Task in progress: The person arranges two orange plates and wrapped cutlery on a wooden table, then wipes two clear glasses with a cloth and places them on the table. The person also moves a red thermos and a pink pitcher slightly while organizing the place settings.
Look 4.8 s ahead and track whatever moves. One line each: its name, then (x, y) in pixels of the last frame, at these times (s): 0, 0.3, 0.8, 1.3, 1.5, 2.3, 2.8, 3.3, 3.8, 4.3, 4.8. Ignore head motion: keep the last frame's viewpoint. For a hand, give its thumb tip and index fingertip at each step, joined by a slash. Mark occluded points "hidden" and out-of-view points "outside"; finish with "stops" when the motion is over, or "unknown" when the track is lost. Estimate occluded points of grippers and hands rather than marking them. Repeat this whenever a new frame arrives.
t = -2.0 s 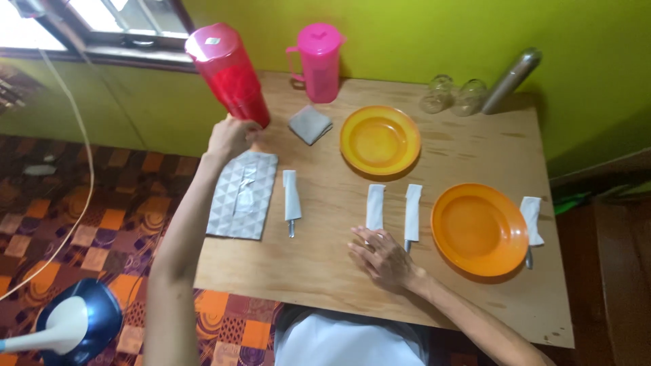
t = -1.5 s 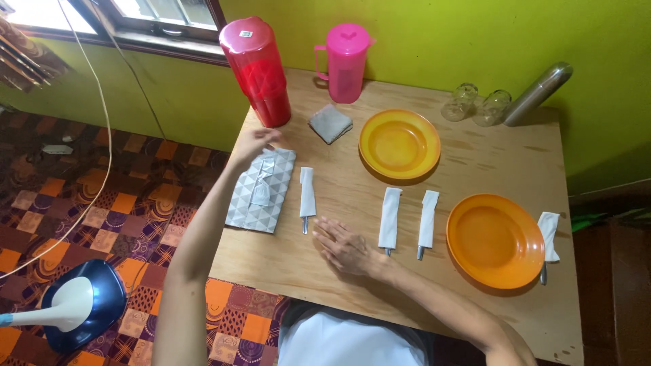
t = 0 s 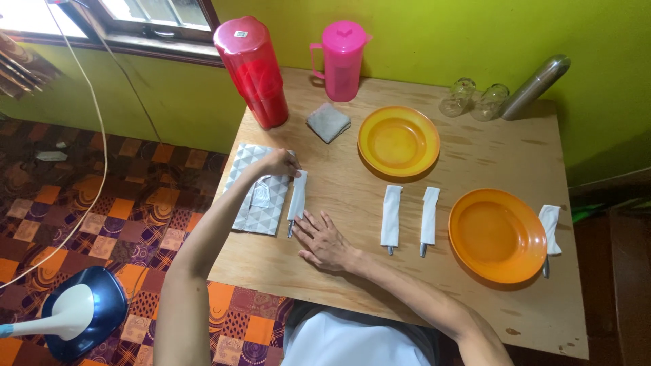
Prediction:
yellow-orange plate: (399, 141) (399, 141) (399, 141) (399, 141) (399, 141) (397, 141) (395, 142) (397, 141) (380, 148) (347, 189) (343, 202)
left hand: (299, 178)/(299, 171) (302, 176)/(302, 171) (301, 173)/(300, 171) (277, 120)/(275, 115) (333, 141)/(328, 128) (364, 150)/(355, 141) (361, 152)/(354, 141) (362, 155)/(353, 139) (343, 138)/(332, 124) (319, 161)/(323, 153) (307, 162)/(311, 159)
right hand: (299, 252)/(292, 227) (299, 252)/(290, 227) (298, 252)/(290, 229) (361, 203)/(374, 171) (413, 164)/(419, 155) (433, 159)/(440, 153) (429, 159)/(436, 155) (428, 161)/(431, 154) (416, 161)/(421, 151) (387, 181)/(385, 168) (380, 191)/(377, 179)

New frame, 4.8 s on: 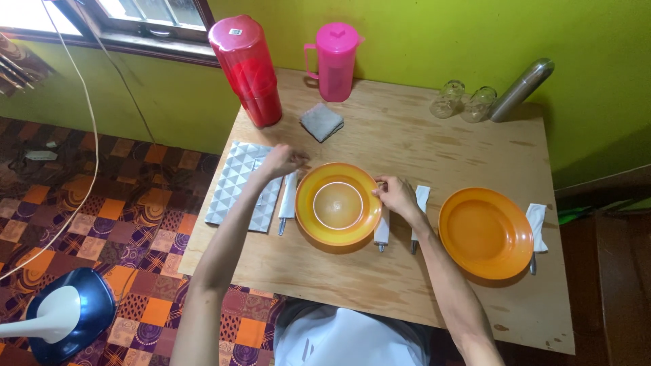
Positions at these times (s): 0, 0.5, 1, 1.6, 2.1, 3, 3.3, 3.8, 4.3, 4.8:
napkin-wrapped cutlery: (384, 225) (384, 225) (384, 225) (384, 225) (384, 225) (394, 210) (392, 210) stops
left hand: (303, 163)/(308, 160) (293, 172)/(296, 167) (291, 174)/(293, 167) (291, 173)/(294, 168) (276, 119)/(275, 117) (389, 186)/(392, 183) (392, 186)/(391, 183) (396, 178)/(396, 178) (395, 179)/(393, 179) (393, 173)/(391, 173)
right hand: (375, 193)/(372, 181) (317, 215)/(313, 201) (281, 243)/(284, 217) (278, 242)/(281, 220) (331, 237)/(323, 224) (375, 246)/(380, 236) (379, 243)/(380, 233) (385, 239)/(389, 228) stops

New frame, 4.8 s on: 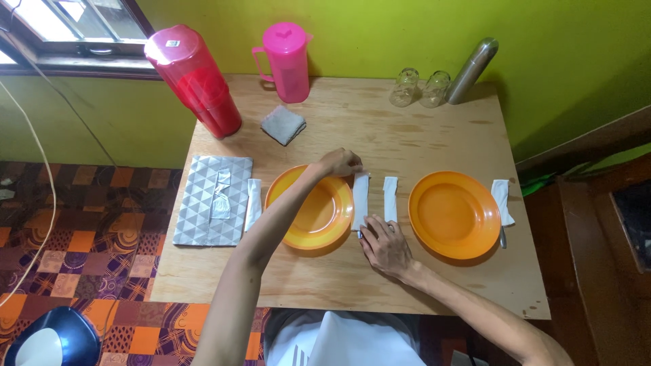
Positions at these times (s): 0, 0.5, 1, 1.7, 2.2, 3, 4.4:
left hand: (360, 169)/(358, 169) (288, 130)/(286, 118) (297, 144)/(283, 128) (300, 141)/(285, 125) (301, 140)/(286, 123) (302, 135)/(289, 118) (303, 132)/(289, 117)
right hand: (359, 236)/(360, 224) (363, 225)/(362, 216) (364, 151)/(372, 135) (361, 151)/(381, 130) (362, 151)/(382, 129) (363, 146)/(383, 124) (395, 92)/(410, 70)

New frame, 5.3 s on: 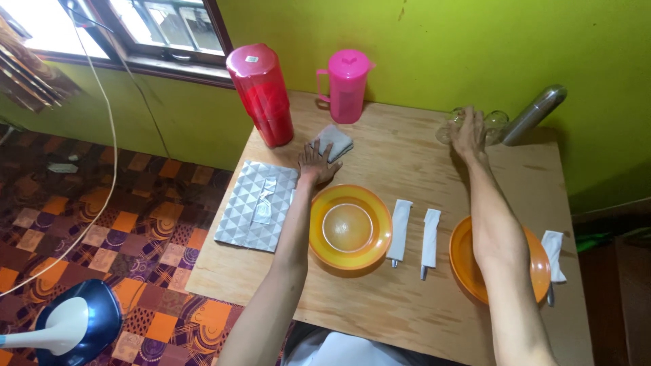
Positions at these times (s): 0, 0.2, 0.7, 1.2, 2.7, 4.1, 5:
clear drinking glass: (453, 125) (449, 130) (454, 122) (444, 139) (421, 151) (415, 149) (411, 158)
small folded grey cloth: (333, 143) (333, 143) (333, 143) (333, 143) (332, 144) (403, 130) (406, 124)
left hand: (341, 162)/(330, 143) (341, 161)/(330, 143) (342, 160)/(331, 143) (342, 162)/(331, 144) (335, 162)/(326, 144) (409, 139)/(411, 120) (408, 137)/(405, 103)
right hand: (449, 121)/(462, 112) (447, 122)/(464, 103) (469, 132)/(456, 136) (451, 144)/(439, 143) (426, 143)/(421, 140) (431, 144)/(425, 136) (418, 145)/(418, 137)

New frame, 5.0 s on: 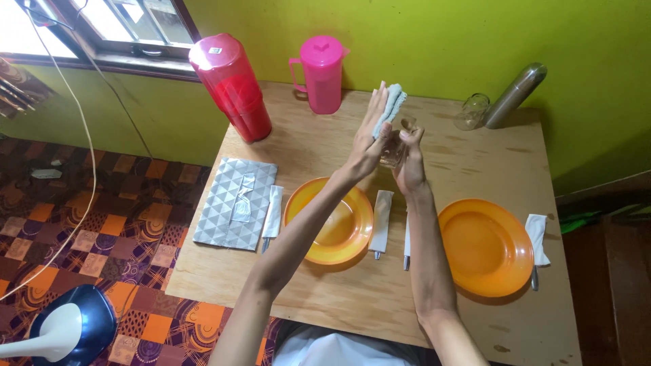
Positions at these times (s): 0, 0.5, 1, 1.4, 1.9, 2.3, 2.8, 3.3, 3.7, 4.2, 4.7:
clear drinking glass: (398, 143) (429, 127) (405, 141) (422, 134) (426, 128) (410, 143) (437, 120) (425, 142) (420, 136) (428, 124) (409, 144)
small folded grey cloth: (390, 109) (412, 146) (401, 109) (412, 127) (413, 142) (403, 116) (417, 145) (417, 122) (412, 115) (413, 144) (403, 112)
left hand: (391, 122)/(387, 88) (413, 164)/(413, 128) (403, 125)/(400, 87) (412, 147)/(411, 109) (411, 163)/(412, 127) (401, 137)/(400, 100) (415, 166)/(417, 132) (417, 144)/(414, 106) (411, 138)/(411, 100) (412, 163)/(413, 126) (400, 131)/(399, 95)
right hand: (404, 131)/(404, 122) (438, 127)/(432, 116) (419, 130)/(413, 118) (439, 127)/(434, 128) (442, 127)/(440, 122) (422, 132)/(424, 125) (452, 127)/(456, 124) (437, 127)/(440, 118) (431, 131)/(419, 122) (441, 131)/(433, 123) (418, 137)/(421, 123)

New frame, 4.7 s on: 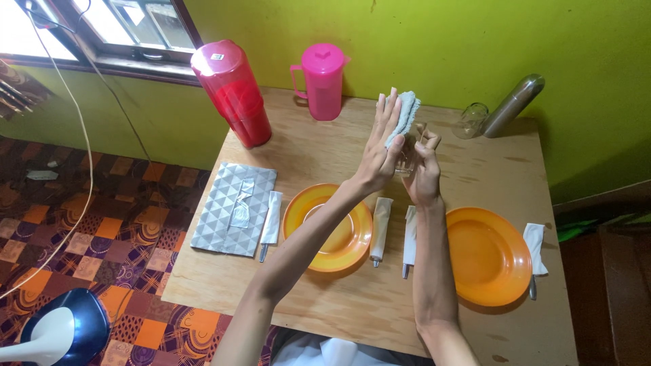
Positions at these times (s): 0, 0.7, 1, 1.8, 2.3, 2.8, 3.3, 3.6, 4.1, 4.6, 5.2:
clear drinking glass: (409, 148) (427, 129) (412, 146) (435, 131) (409, 148) (440, 128) (406, 143) (426, 127) (404, 146) (421, 128) (408, 149)
small folded grey cloth: (404, 116) (421, 144) (406, 115) (423, 145) (401, 112) (426, 146) (401, 110) (413, 144) (397, 115) (408, 137) (399, 128)
left hand: (401, 135)/(400, 100) (419, 166)/(422, 132) (402, 135)/(405, 99) (420, 167)/(424, 129) (399, 131)/(399, 95) (416, 171)/(427, 140) (392, 132)/(399, 98) (406, 165)/(413, 136) (392, 136)/(394, 104) (402, 158)/(408, 127) (396, 147)/(395, 116)
right hand: (418, 142)/(422, 128) (441, 133)/(442, 130) (413, 140)/(427, 130) (449, 136)/(447, 140) (419, 139)/(434, 130) (456, 133)/(452, 124) (408, 136)/(426, 116) (436, 130)/(432, 122) (409, 138)/(415, 126) (427, 134)/(442, 119) (415, 134)/(421, 122)

